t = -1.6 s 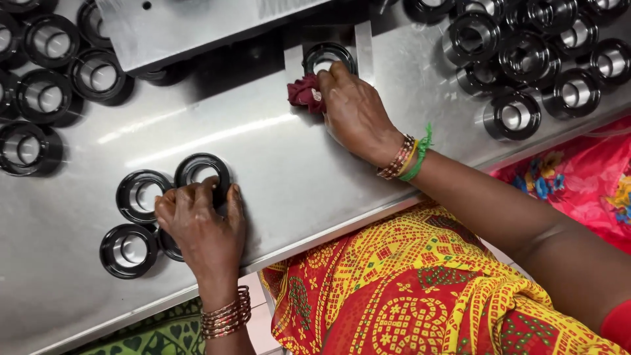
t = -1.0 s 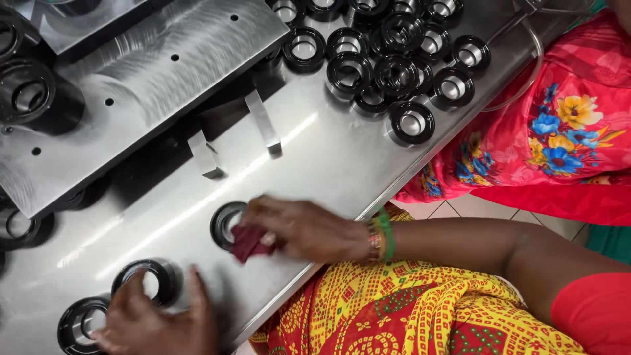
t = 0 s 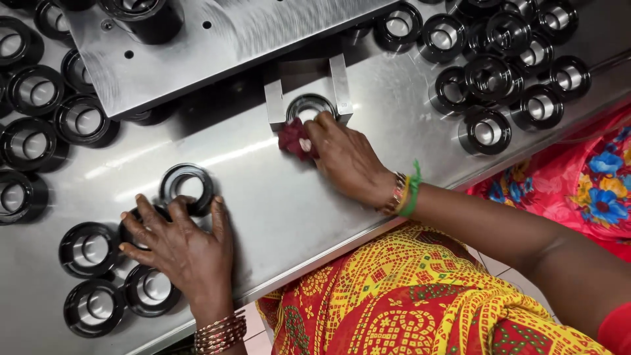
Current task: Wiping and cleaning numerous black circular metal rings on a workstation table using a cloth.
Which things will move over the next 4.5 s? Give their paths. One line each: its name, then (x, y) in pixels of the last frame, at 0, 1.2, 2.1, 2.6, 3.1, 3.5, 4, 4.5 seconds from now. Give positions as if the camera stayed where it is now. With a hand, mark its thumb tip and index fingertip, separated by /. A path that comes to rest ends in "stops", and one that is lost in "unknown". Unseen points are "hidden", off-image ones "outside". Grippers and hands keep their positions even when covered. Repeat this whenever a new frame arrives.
maroon patterned cloth: (297, 140) (473, 88) (296, 118) (285, 183) (437, 93) (313, 152) (298, 143) (304, 129)
black metal ring: (187, 189) (190, 182) (182, 175) stops
black metal ring: (311, 115) (243, 222) (217, 232) (224, 201) (227, 218) (219, 223) (201, 233) (194, 234)
black metal ring: hidden (465, 84) (313, 89) (290, 148) (255, 186) (246, 192) (235, 193) (234, 191)
black metal ring: hidden hidden hidden hidden (463, 82) (331, 127) (309, 121) (308, 101)
left hand: (218, 200)/(186, 206) (231, 219)/(190, 191) (231, 215)/(188, 194) (240, 190)/(197, 170) (252, 201)/(191, 183) (239, 202)/(186, 182) (222, 205)/(169, 186) (223, 196)/(174, 182)
right hand: (327, 152)/(314, 134) (480, 111)/(488, 78) (323, 128)/(315, 106) (306, 184)/(299, 162) (447, 118)/(454, 90) (345, 167)/(328, 137) (330, 151)/(310, 136) (335, 130)/(312, 110)

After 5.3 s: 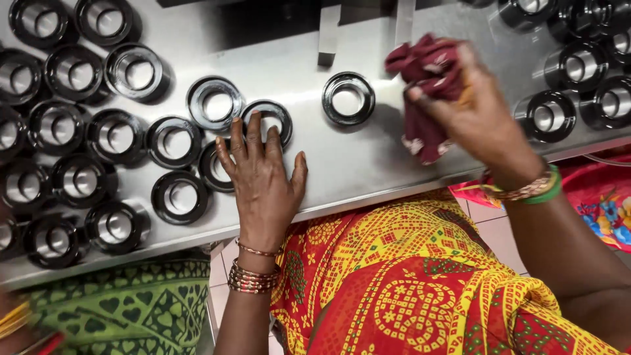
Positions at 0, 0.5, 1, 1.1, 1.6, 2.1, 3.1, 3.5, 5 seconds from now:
maroon patterned cloth: (428, 91) (399, 107) (316, 140) (320, 140) (328, 136) (335, 140) (486, 89) (497, 68) (336, 138)
black metal ring: (266, 125) (284, 136) (332, 159) (332, 160) (340, 155) (336, 157) (380, 149) (416, 148) (416, 148)
black metal ring: (348, 99) (348, 99) (348, 99) (348, 99) (348, 99) (348, 99) (348, 99) (356, 98) (342, 160)
left hand: (304, 157)/(275, 129) (292, 155)/(285, 145) (328, 196)/(310, 162) (330, 198)/(319, 164) (337, 190)/(324, 161) (336, 185)/(323, 159) (384, 185)/(376, 171) (343, 129)/(349, 104) (355, 172)/(340, 144)
right hand: (412, 96)/(417, 66) (397, 130)/(389, 71) (300, 159)/(292, 142) (309, 160)/(296, 143) (315, 153)/(303, 136) (322, 156)/(310, 133) (470, 75)/(460, 67) (471, 105)/(470, 66) (334, 148)/(333, 109)

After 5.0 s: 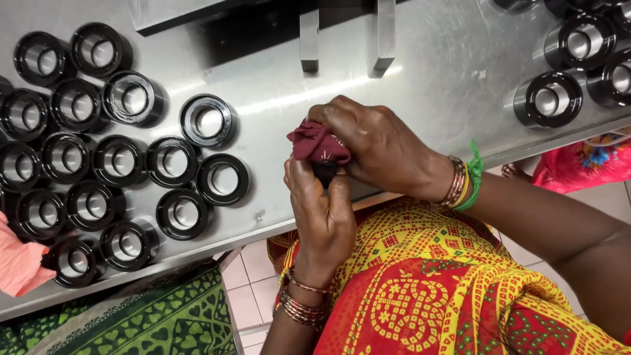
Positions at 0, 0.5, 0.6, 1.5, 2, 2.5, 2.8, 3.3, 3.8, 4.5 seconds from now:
maroon patterned cloth: (318, 144) (326, 131) (332, 126) (441, 101) (413, 90) (310, 180) (320, 133) (329, 125) (348, 189) (412, 88)
black metal ring: (223, 179) (223, 179) (223, 179) (223, 179) (218, 178) (275, 174) (324, 170) (320, 165) (308, 162) (334, 175)
black metal ring: (324, 166) (328, 164) (335, 158) (307, 135) (345, 115) stops
left hand: (340, 175)/(323, 149) (336, 182)/(326, 159) (335, 187)/(326, 165) (333, 148)/(322, 133) (254, 191)/(230, 180) (334, 194)/(320, 158) (331, 202)/(323, 177) (328, 192)/(324, 168) (306, 192)/(303, 168) (286, 148)/(252, 121)
right hand: (318, 154)/(312, 116) (316, 151)/(312, 117) (311, 155)/(309, 145) (417, 102)/(410, 87) (416, 89)/(393, 85) (306, 176)/(290, 132) (312, 163)/(299, 148) (312, 168)/(308, 123) (342, 174)/(334, 176) (394, 126)/(381, 82)

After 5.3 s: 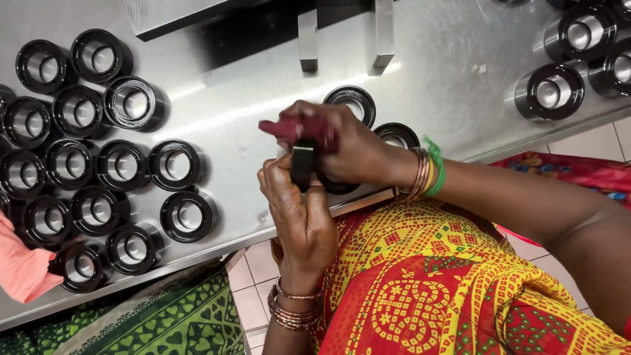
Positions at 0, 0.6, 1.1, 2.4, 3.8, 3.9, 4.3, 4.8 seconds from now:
maroon patterned cloth: (301, 131) (320, 123) (323, 127) (385, 93) (322, 149) (333, 118) (360, 146) (351, 178)
black metal ring: (304, 164) (315, 157) (314, 161) (289, 114) stops
black metal ring: (175, 165) (175, 165) (175, 165) (173, 177) (330, 174) (334, 155) (335, 147) (322, 126)
left hand: (316, 187)/(301, 162) (329, 182)/(322, 161) (332, 187)/(321, 162) (213, 177)/(190, 177) (345, 182)/(330, 144) (345, 178)/(334, 147) (342, 183)/(339, 157) (350, 180)/(321, 139)
right hand: (287, 156)/(277, 119) (302, 151)/(297, 139) (305, 158)/(292, 134) (369, 134)/(365, 113) (324, 151)/(315, 107) (319, 143)/(313, 100) (345, 153)/(365, 172) (331, 156)/(332, 135)

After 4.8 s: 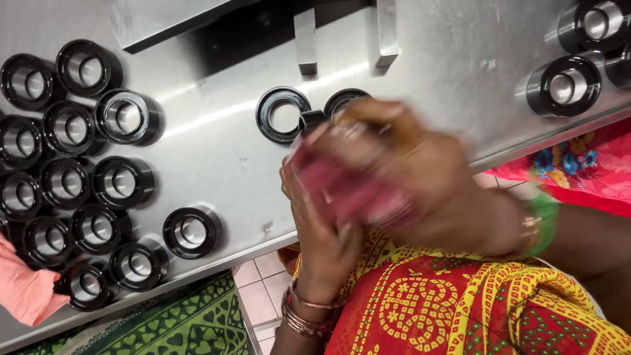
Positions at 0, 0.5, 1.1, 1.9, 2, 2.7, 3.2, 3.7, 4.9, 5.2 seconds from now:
maroon patterned cloth: (345, 187) (320, 125) (449, 38) (390, 84) (385, 90) (316, 174) (297, 160) (327, 95) (298, 138) (292, 145)
black metal ring: (314, 133) (325, 171) (211, 108) (270, 66) stops
black metal ring: (191, 233) (191, 233) (191, 233) (181, 224) (186, 220) (243, 206) (305, 192) (308, 185) (321, 191) (311, 194)
left hand: (345, 185)/(313, 146) (336, 200)/(327, 179) (233, 114)/(220, 107) (213, 218)/(188, 231) (213, 207)/(197, 218) (337, 208)/(310, 170) (322, 198)/(307, 168) (346, 187)/(326, 169) (326, 208)/(314, 185) (324, 208)/(311, 186)
right hand: (323, 166)/(324, 142) (304, 111)/(297, 139) (433, 29)/(425, 30) (400, 99)/(395, 53) (391, 101)/(386, 60) (306, 193)/(292, 153) (301, 173)/(283, 141) (333, 126)/(326, 127) (296, 174)/(295, 164) (294, 175)/(298, 182)

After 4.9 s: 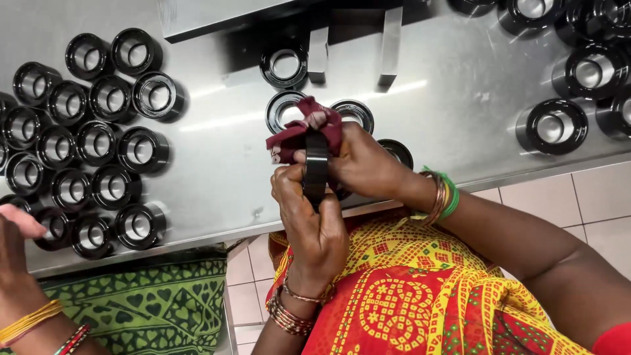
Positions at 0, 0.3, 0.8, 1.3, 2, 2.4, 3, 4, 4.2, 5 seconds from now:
maroon patterned cloth: (306, 128) (300, 135) (361, 92) (321, 153) (332, 156) (313, 141) (275, 154) (296, 181) (376, 128) (597, 27)
black metal ring: (315, 168) (308, 169) (293, 169) (321, 176) (283, 158) (280, 161) (280, 180) (263, 179) (258, 173) (319, 161)
left hand: (323, 196)/(314, 173) (322, 196)/(311, 173) (320, 189)/(302, 166) (337, 206)/(321, 181) (303, 191)/(280, 160) (284, 192)/(270, 162) (239, 161)/(278, 147) (229, 165)/(261, 144) (283, 161)/(249, 144) (391, 160)/(356, 117)
right hand: (299, 161)/(299, 153) (297, 162)/(300, 170) (351, 119)/(340, 111) (280, 137)/(292, 151) (317, 139)/(294, 108) (295, 153)/(282, 140) (300, 169)/(285, 144) (311, 179)/(294, 165) (364, 117)/(354, 111) (584, 6)/outside

